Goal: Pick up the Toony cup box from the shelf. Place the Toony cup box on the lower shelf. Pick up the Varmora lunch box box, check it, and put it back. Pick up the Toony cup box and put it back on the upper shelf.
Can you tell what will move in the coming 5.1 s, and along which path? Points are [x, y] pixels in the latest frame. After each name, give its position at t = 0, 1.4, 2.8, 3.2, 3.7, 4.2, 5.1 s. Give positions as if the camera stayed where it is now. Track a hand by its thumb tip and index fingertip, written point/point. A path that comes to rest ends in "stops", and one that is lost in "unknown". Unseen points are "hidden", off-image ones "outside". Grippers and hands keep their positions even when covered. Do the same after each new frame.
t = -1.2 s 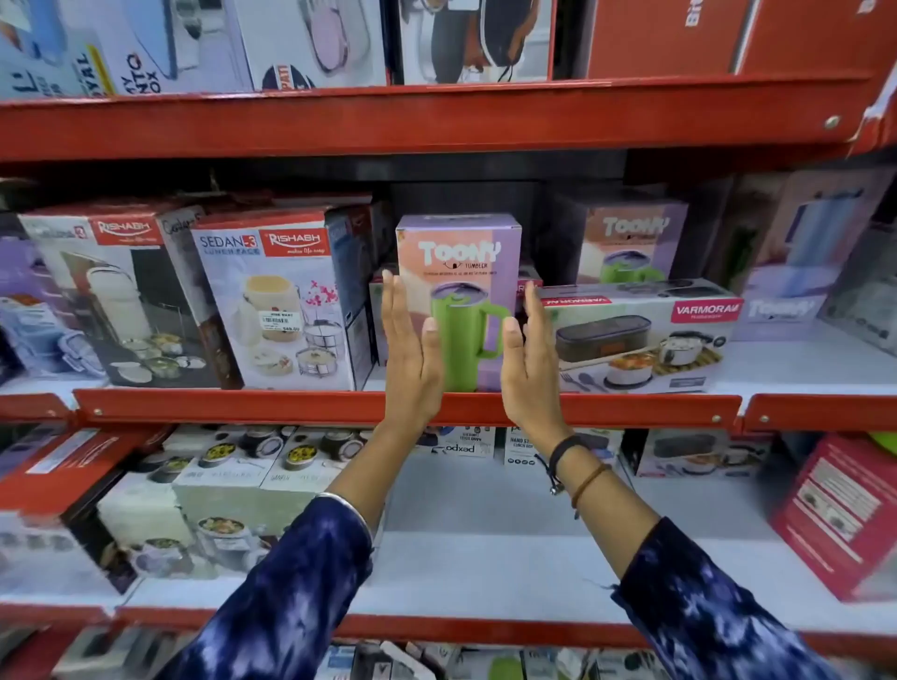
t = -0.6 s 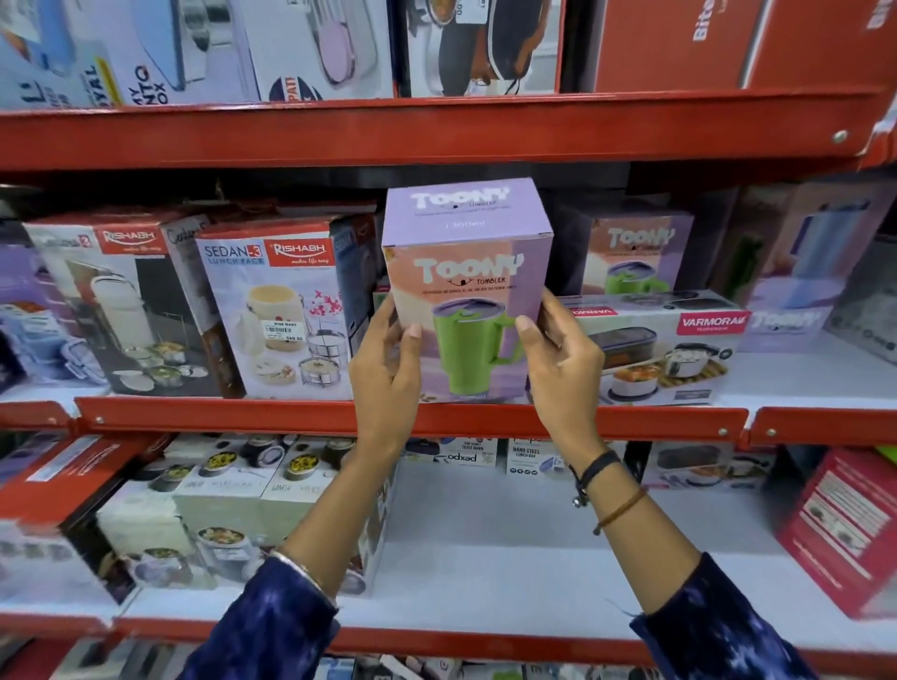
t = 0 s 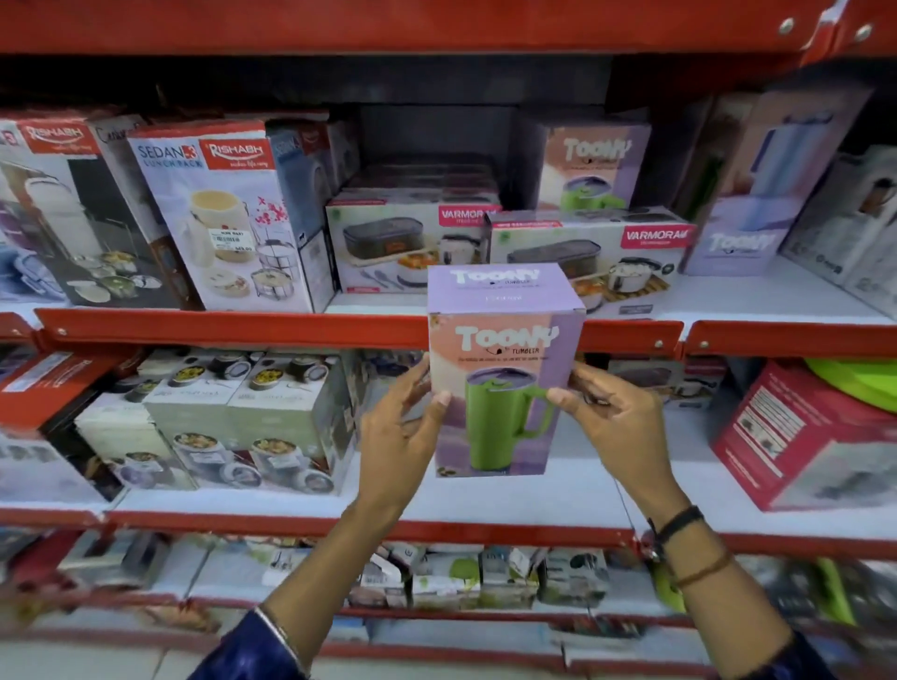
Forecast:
purple Toony tumbler box: [500, 373] [511, 450] stops
Varmora lunch box carton: [591, 261] [591, 261] [526, 338] [477, 260] [411, 267] stops
left hand: [443, 395]/[429, 358] [504, 311]/[494, 281] [405, 338]/[401, 320] [360, 279]/[356, 253] [380, 288]/[356, 266] [402, 313]/[383, 281] [477, 474]/[469, 438]
right hand: [555, 396]/[561, 361] [660, 293]/[672, 268] [643, 336]/[645, 326] [596, 272]/[600, 247] [490, 287]/[503, 269] [504, 299]/[509, 283] [548, 472]/[550, 442]

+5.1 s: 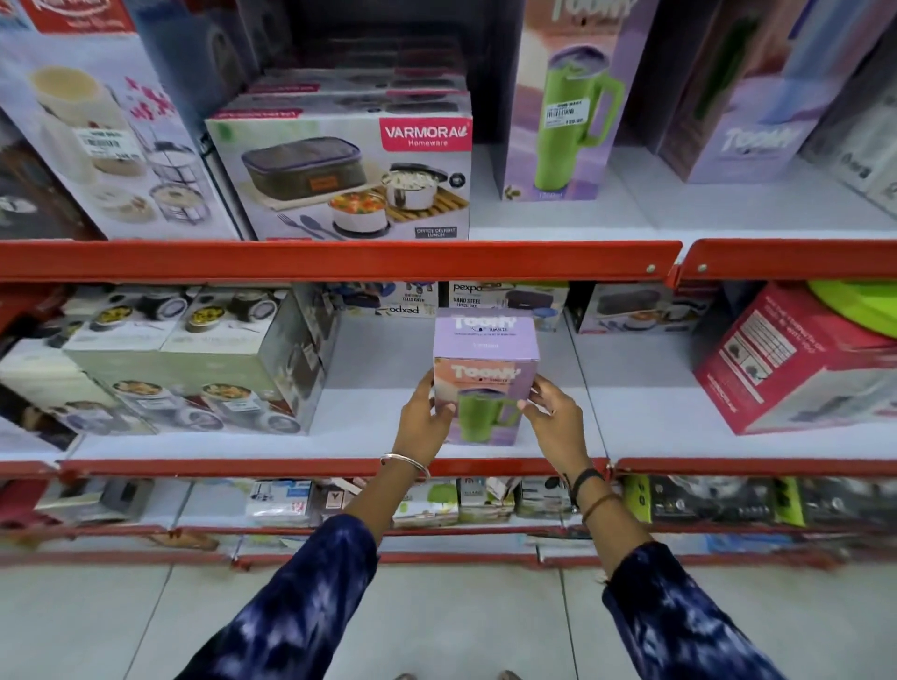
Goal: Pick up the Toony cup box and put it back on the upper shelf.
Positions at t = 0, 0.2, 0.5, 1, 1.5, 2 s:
purple Toony tumbler box: [484, 379] [493, 381] [516, 356] [536, 328] [637, 67] [596, 121]
left hand: [445, 408]/[437, 370] [442, 406]/[436, 371] [445, 371]/[447, 337] [458, 317]/[458, 282] [519, 118]/[521, 37] [524, 148]/[522, 96]
right hand: [520, 404]/[523, 372] [534, 405]/[540, 372] [582, 352]/[596, 319] [620, 315]/[630, 279] [734, 95]/[784, 28] [666, 129]/[692, 92]

